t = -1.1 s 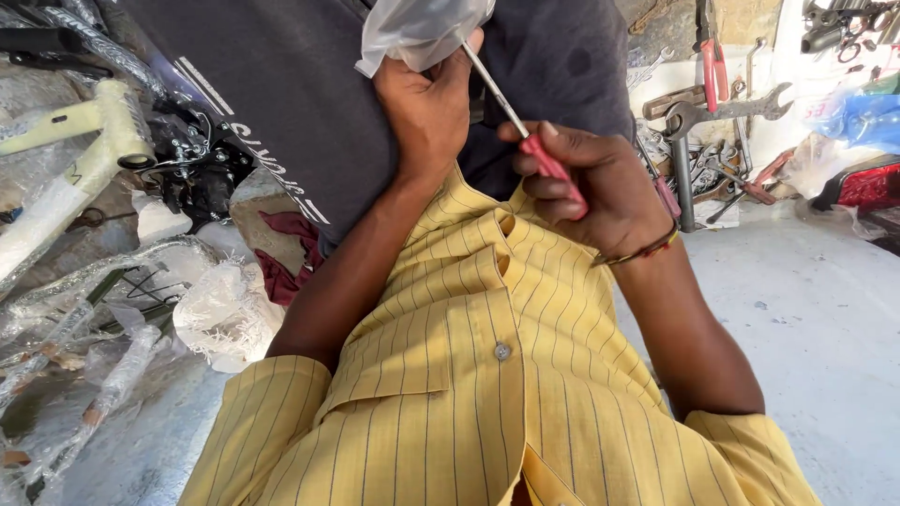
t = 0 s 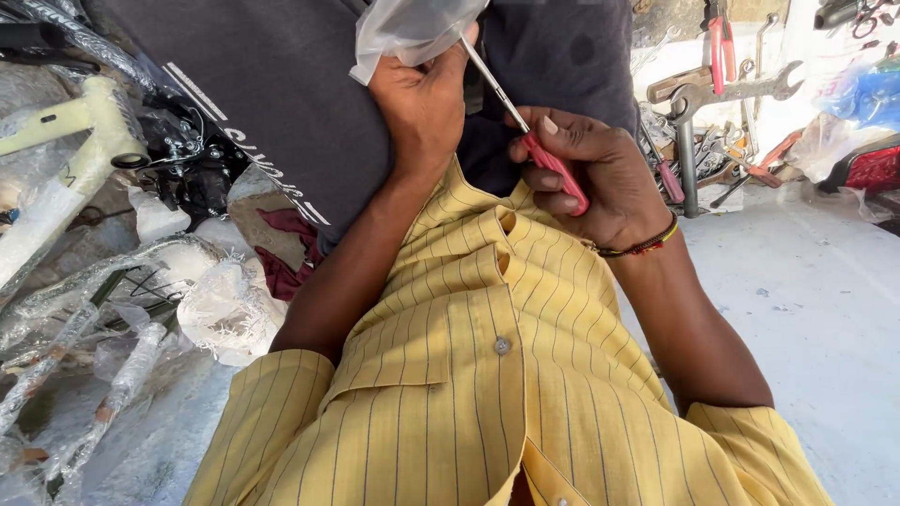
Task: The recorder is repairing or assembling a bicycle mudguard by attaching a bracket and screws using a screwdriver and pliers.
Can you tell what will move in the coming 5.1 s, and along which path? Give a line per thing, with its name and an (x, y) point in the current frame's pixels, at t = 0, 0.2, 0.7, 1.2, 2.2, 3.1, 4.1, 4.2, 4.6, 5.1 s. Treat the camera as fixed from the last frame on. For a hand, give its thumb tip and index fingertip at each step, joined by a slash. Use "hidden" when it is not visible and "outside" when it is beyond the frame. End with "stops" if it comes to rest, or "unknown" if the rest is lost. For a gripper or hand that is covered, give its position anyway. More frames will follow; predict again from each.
red-handled screwdriver: (527, 134) (526, 130) (533, 121) (534, 128) (529, 127) (530, 128) (539, 113) (549, 112) (539, 121) (535, 111)
plastic-wrapped mudguard: (415, 28) (404, 31) (411, 23) (413, 17) (398, 16) (408, 11) (412, 15) (414, 6) (419, 11) (426, 10)
left hand: (466, 31)/(458, 35) (465, 29)/(456, 43) (473, 21)/(465, 29) (479, 19)/(474, 30) (475, 19)/(464, 30) (478, 21)/(460, 22) (478, 12)/(471, 8) (483, 7)/(476, 4) (495, 6)/(485, 4) (492, 9)/(477, 21)
right hand: (543, 130)/(521, 127) (515, 145)/(523, 124) (523, 136)/(536, 113) (524, 144)/(529, 125) (519, 148)/(533, 124) (518, 148)/(533, 112) (546, 116)/(542, 106) (572, 106)/(537, 119) (549, 123)/(538, 115) (546, 126)/(539, 117)

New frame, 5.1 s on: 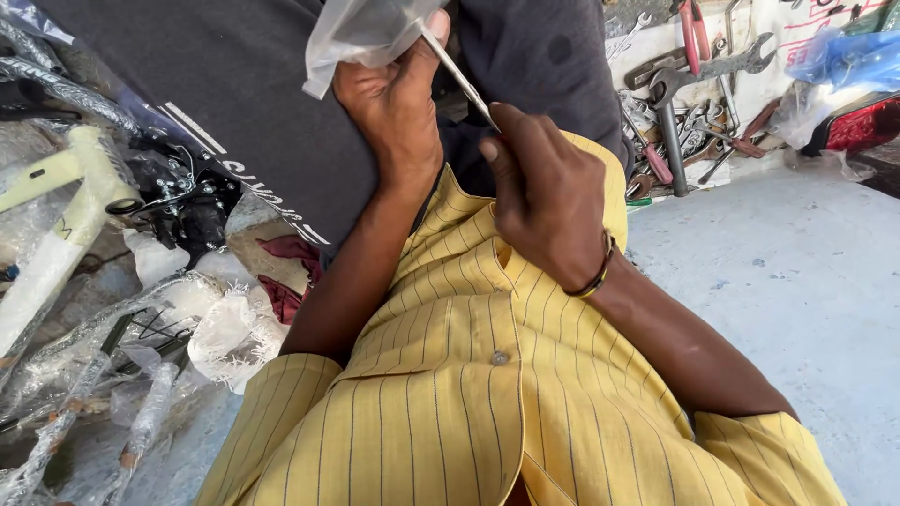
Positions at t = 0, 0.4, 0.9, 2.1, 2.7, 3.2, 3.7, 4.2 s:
red-handled screwdriver: (488, 115) (501, 120) (495, 122) (497, 119) (497, 117) (497, 125) (497, 125) (496, 133)
plastic-wrapped mudguard: (373, 28) (371, 28) (367, 25) (362, 30) (350, 32) (356, 32) (359, 35) (373, 22)
right hand: (500, 128)/(494, 120) (486, 138)/(504, 134) (485, 145)/(494, 131) (489, 140)/(499, 120) (486, 138)/(499, 121) (493, 143)/(503, 122) (493, 136)/(500, 115) (514, 126)/(494, 117)

